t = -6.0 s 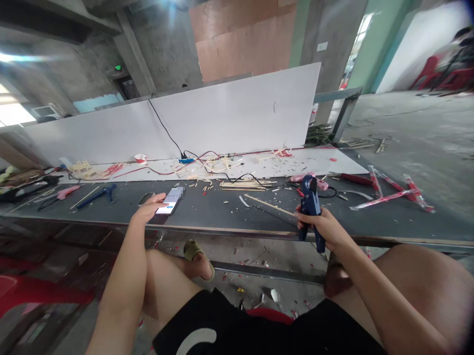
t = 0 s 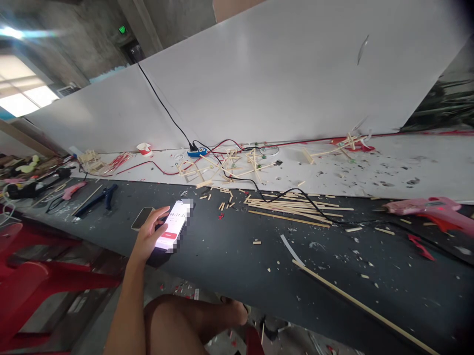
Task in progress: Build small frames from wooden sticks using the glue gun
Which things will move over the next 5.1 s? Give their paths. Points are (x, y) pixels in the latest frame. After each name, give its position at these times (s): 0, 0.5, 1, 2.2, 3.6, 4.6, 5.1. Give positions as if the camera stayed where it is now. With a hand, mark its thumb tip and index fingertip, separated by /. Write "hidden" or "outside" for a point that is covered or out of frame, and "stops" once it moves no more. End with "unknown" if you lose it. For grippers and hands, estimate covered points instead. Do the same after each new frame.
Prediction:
left hand: (168, 222)/(168, 208) (167, 222)/(167, 209) outside/(354, 348) outside/(387, 348) outside outside outside

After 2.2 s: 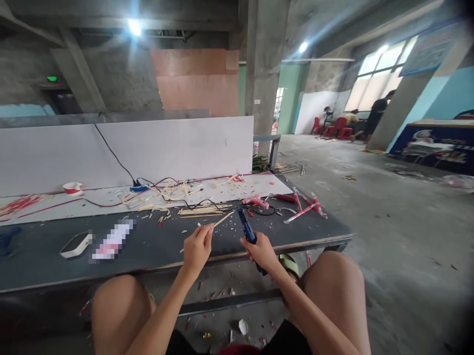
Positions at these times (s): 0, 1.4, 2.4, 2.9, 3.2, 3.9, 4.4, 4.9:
blue cutting pliers: (250, 235) (241, 238) (240, 239) (240, 238) (240, 238) (240, 238) (241, 235) (238, 232)
thin wooden stick: (211, 229) (208, 237) (207, 238) (207, 238) (207, 238) (206, 240) stops
right hand: (242, 240)/(246, 244) (238, 247)/(241, 251) (239, 248)/(241, 252) (238, 248)/(242, 253) (240, 248)/(243, 253) (237, 247)/(243, 255) (236, 243)/(239, 238) (235, 239)/(242, 247)

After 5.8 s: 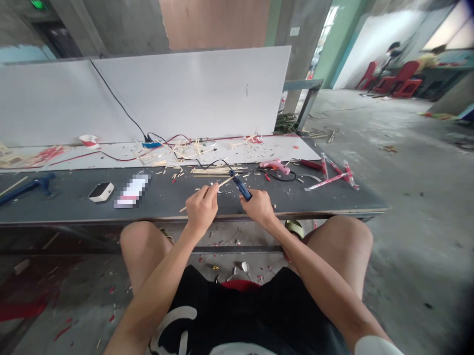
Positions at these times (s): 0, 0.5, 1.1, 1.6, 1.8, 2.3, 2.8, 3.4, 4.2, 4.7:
blue cutting pliers: (244, 190) (250, 186) (253, 196) (254, 198) (254, 198) (253, 199) (249, 203) (248, 205) (249, 209) (248, 210)
thin wooden stick: (210, 191) (210, 193) (220, 197) (225, 196) (226, 196) (227, 196) (232, 203) (231, 204) (226, 202) (215, 201)
left hand: (216, 190)/(220, 186) (216, 191)/(219, 188) (223, 196)/(228, 196) (227, 197)/(231, 197) (227, 198)/(231, 197) (228, 199)/(231, 199) (234, 208)/(237, 205) (233, 207)/(235, 206) (228, 205)/(230, 203) (217, 203)/(220, 202)
right hand: (243, 197)/(245, 202) (247, 194)/(249, 201) (248, 203)/(254, 211) (251, 203)/(257, 208) (251, 203)/(257, 208) (250, 204)/(255, 208) (251, 212)/(254, 210) (248, 213)/(252, 212) (251, 216)/(254, 217) (255, 218)/(257, 217)

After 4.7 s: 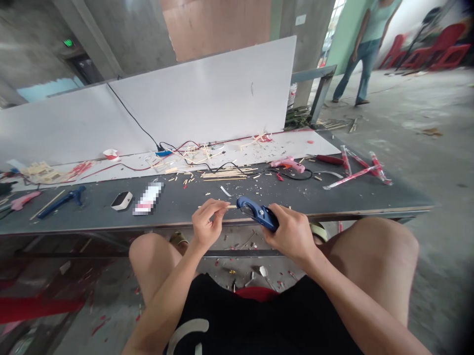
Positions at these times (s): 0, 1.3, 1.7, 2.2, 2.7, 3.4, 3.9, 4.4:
blue cutting pliers: (260, 214) (261, 215) (262, 215) (268, 207) (265, 205) (262, 203) stops
thin wooden stick: (224, 206) (221, 205) (220, 206) (228, 206) (231, 207) (234, 209) stops
left hand: (226, 208)/(230, 207) (225, 206)/(230, 206) (226, 207)/(230, 207) (227, 208)/(230, 207) (232, 210)/(234, 208) (235, 214)/(236, 213) stops
right hand: (268, 222)/(269, 221) (265, 223)/(266, 220) (265, 222)/(266, 219) (270, 215)/(275, 218) (267, 214)/(270, 207) (267, 211)/(271, 209) stops

